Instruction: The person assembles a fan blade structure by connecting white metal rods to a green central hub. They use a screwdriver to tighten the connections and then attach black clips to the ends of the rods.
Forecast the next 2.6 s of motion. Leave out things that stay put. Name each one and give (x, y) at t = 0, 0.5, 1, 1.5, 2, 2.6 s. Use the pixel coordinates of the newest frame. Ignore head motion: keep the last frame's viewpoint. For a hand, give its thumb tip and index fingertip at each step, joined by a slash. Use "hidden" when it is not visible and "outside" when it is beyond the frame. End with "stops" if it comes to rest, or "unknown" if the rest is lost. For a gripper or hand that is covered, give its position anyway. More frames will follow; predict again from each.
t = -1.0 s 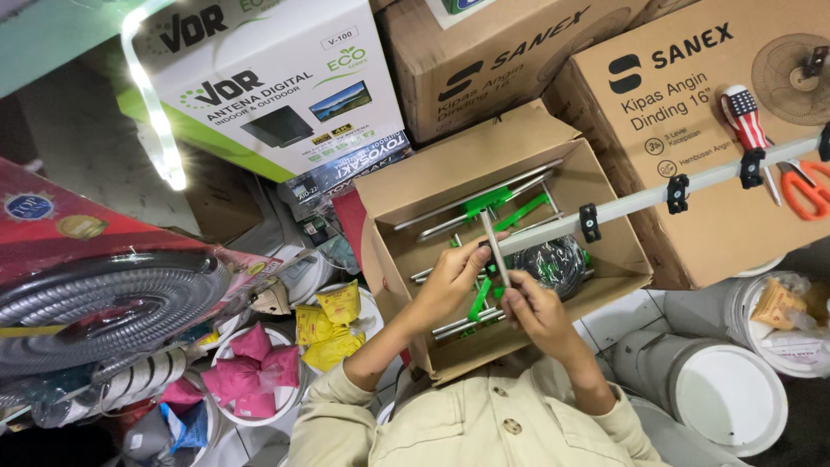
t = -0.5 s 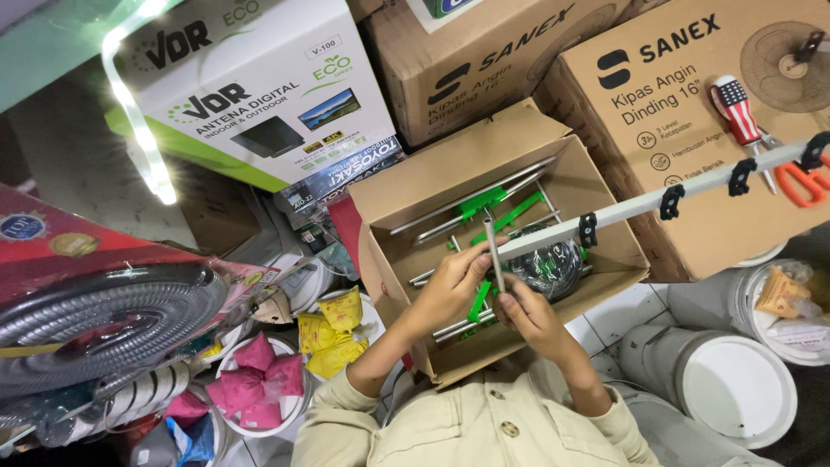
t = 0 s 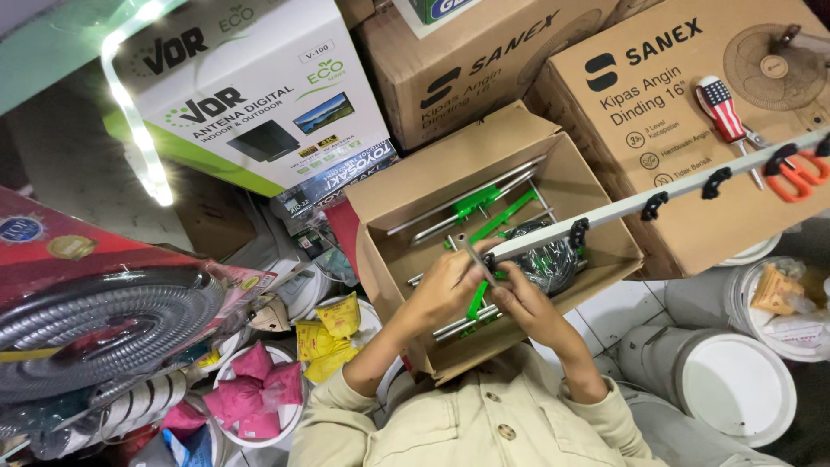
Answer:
long metal antenna boom with black clips: (668, 192) (673, 198) (720, 191) (736, 189) (728, 187) (720, 184)
short silver metal rod: (479, 263) (488, 270) (530, 253) (562, 248) (560, 244) (568, 232)
left hand: (484, 266)/(500, 239) (508, 288)/(513, 241) (529, 261)/(546, 232) (551, 260)/(563, 226) (555, 270)/(545, 221) (542, 266)/(534, 216)
right hand: (495, 292)/(490, 274) (508, 284)/(503, 280) (544, 280)/(521, 262) (546, 270)/(541, 239) (544, 265)/(545, 231) (537, 259)/(533, 238)

